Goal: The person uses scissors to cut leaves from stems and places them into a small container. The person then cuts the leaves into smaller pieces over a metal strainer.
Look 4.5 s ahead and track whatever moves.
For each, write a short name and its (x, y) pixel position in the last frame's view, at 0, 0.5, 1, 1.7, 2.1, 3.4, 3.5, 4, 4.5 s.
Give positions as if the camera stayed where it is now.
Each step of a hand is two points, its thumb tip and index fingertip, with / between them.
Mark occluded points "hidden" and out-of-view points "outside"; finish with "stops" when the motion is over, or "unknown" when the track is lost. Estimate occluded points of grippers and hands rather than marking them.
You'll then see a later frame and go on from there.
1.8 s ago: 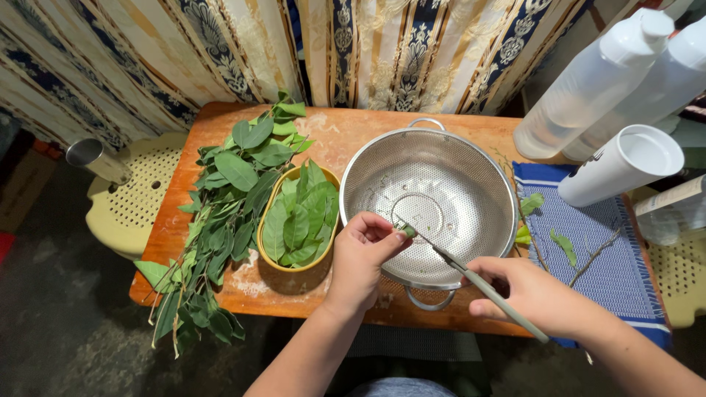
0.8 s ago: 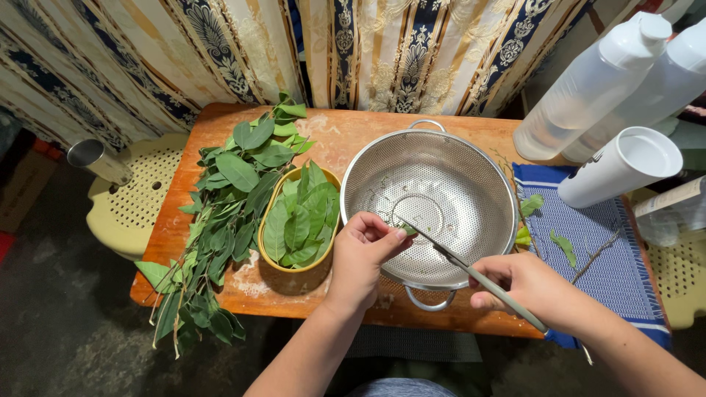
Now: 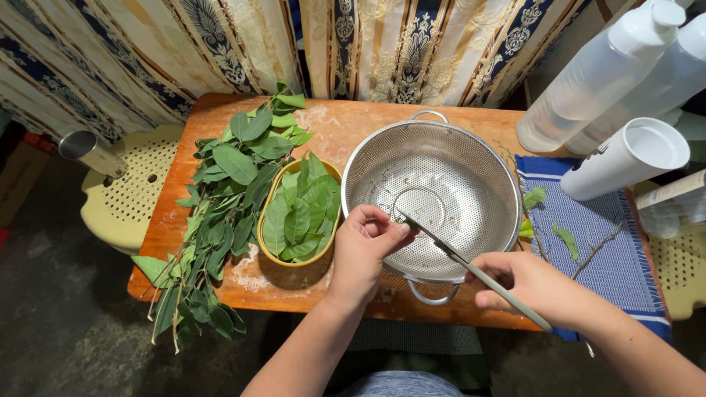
grey-handled scissors: (466, 264) (466, 264) (476, 265) (470, 266) (472, 261) (448, 232) (451, 232) (449, 269) (453, 271)
small folded green leaf piece: (410, 225) (412, 227) (416, 233) (411, 236) (410, 235) (433, 268) (429, 261) (396, 214) (405, 221)
left hand: (402, 226)/(389, 217) (405, 228)/(394, 221) (408, 236)/(412, 225) (407, 239)/(410, 228) (408, 241)/(409, 233) (428, 276)/(425, 269) (421, 267)/(421, 261) (389, 222)/(397, 220) (399, 228)/(406, 227)
right hand: (470, 304)/(466, 285) (471, 303)/(470, 283) (475, 305)/(470, 281) (465, 313)/(475, 266) (472, 306)/(485, 265) (436, 275)/(433, 241) (438, 275)/(434, 243) (446, 312)/(441, 285) (454, 313)/(452, 294)

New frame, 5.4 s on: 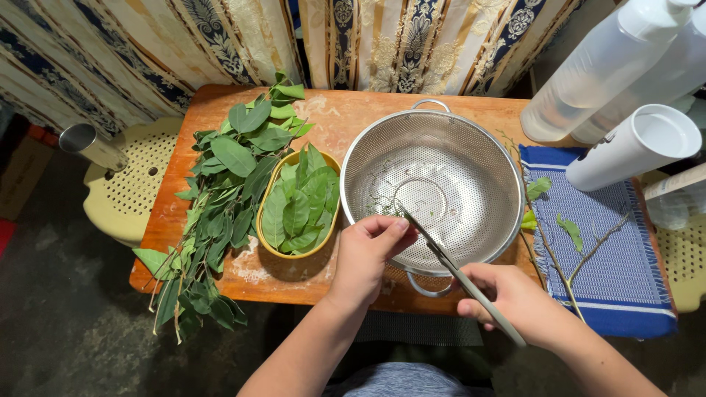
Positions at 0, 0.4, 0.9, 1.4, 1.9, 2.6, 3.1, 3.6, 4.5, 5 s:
grey-handled scissors: (452, 269) (457, 271) (478, 245) (444, 234) (435, 212) (448, 208) (454, 209) (459, 202) (471, 207) (460, 207)
green leaf: (296, 213) (296, 213) (296, 213) (296, 213) (296, 213) (407, 276) (432, 269) (413, 264) (420, 260) (419, 251)
left hand: (401, 223)/(408, 224) (409, 224)/(416, 226) (371, 228)/(370, 223) (333, 264)/(332, 259) (283, 225)/(274, 215) (388, 276)/(384, 274) (423, 282)/(418, 269) (417, 276)/(407, 264) (404, 264)/(413, 258) (405, 257)/(408, 253)
right hand: (449, 308)/(447, 290) (455, 309)/(463, 291) (499, 265)/(455, 276) (454, 291)/(451, 236) (455, 264)/(459, 219) (436, 268)/(449, 214) (436, 262)/(455, 213) (432, 260)/(450, 215) (434, 262)/(467, 214) (439, 264)/(460, 216)

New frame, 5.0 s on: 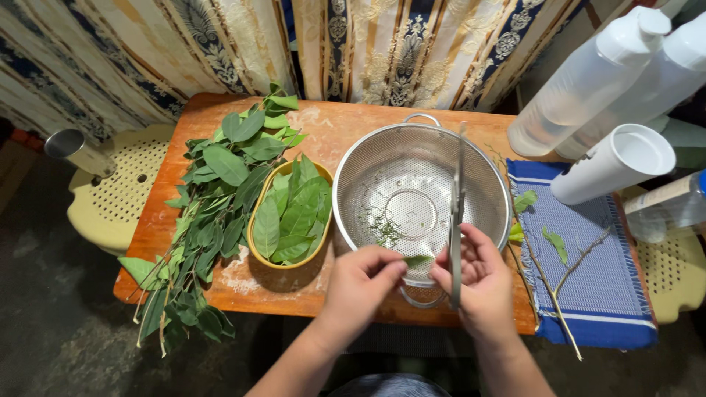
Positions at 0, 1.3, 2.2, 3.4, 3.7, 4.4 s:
grey-handled scissors: (457, 218) (454, 271) stops
green leaf: (416, 261) (385, 227) (390, 231) stops
left hand: (402, 267)/(405, 262) (377, 227)/(381, 232) (384, 231)/(388, 235) (384, 231)/(386, 233) (384, 230)/(387, 232) (389, 232)/(394, 235)
right hand: (436, 274)/(457, 227) (461, 306)/(456, 288) (477, 315)/(459, 291) (459, 305)/(448, 284) (463, 305)/(454, 288) (469, 309)/(456, 288)

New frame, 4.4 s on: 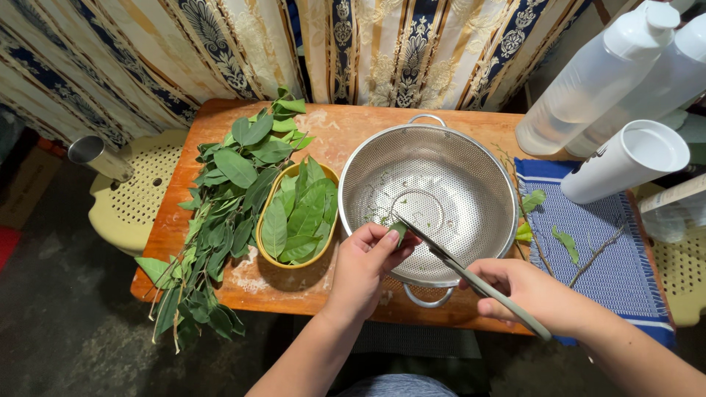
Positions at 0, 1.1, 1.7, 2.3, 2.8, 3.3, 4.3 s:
green leaf: (397, 232) (401, 233) (400, 233) (401, 233) (401, 233) (405, 234) (384, 242)
right hand: (474, 310)/(462, 289) (466, 309)/(472, 292) (470, 311)/(467, 293) (469, 319)/(461, 289) (468, 316)/(463, 290) (469, 319)/(466, 287) (496, 275)/(460, 287)

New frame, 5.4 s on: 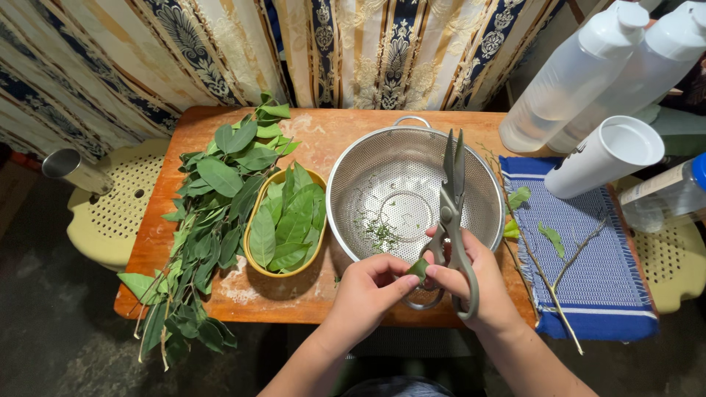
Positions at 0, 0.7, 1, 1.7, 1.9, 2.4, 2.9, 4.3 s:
grey-handled scissors: (451, 221) (445, 279) (452, 277) stops
green leaf: (418, 269) (372, 245) (382, 247) (390, 248) stops
left hand: (415, 280)/(415, 273) (366, 252)/(370, 252) (376, 253)/(382, 251) (385, 254)/(390, 251) (385, 251)/(390, 248) stops
right hand: (429, 272)/(429, 233) (455, 330)/(434, 275) (460, 322)/(446, 285) (461, 321)/(445, 287) (459, 316)/(450, 288) (457, 314)/(449, 289) (460, 315)/(448, 286) (455, 312)/(455, 285)

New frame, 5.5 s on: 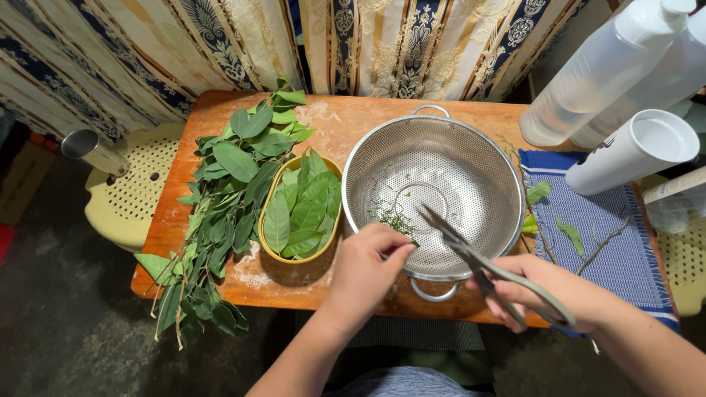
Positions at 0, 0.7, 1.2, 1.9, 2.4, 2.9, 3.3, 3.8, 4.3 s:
grey-handled scissors: (472, 258) (458, 219) (458, 220) (460, 221) (454, 271) (454, 270) (452, 274) (454, 277) (456, 279)
green leaf: (414, 244) (429, 270) (434, 263) (430, 259) (392, 223) (402, 224) (403, 227) stops
left hand: (411, 250)/(409, 244) (435, 283)/(431, 276) (427, 273)/(422, 271) (425, 267)/(424, 264) (384, 231)/(393, 226) (397, 230)/(404, 230) (398, 232)/(405, 234) (401, 235)/(407, 241) (403, 237)/(408, 242)
right hand: (491, 290)/(470, 286) (441, 269)/(437, 237) (441, 266)/(439, 235) (437, 265)/(439, 231) (458, 321)/(450, 266) (454, 311)/(453, 290) (461, 322)/(448, 291) (462, 325)/(451, 295) (454, 322)/(456, 292)

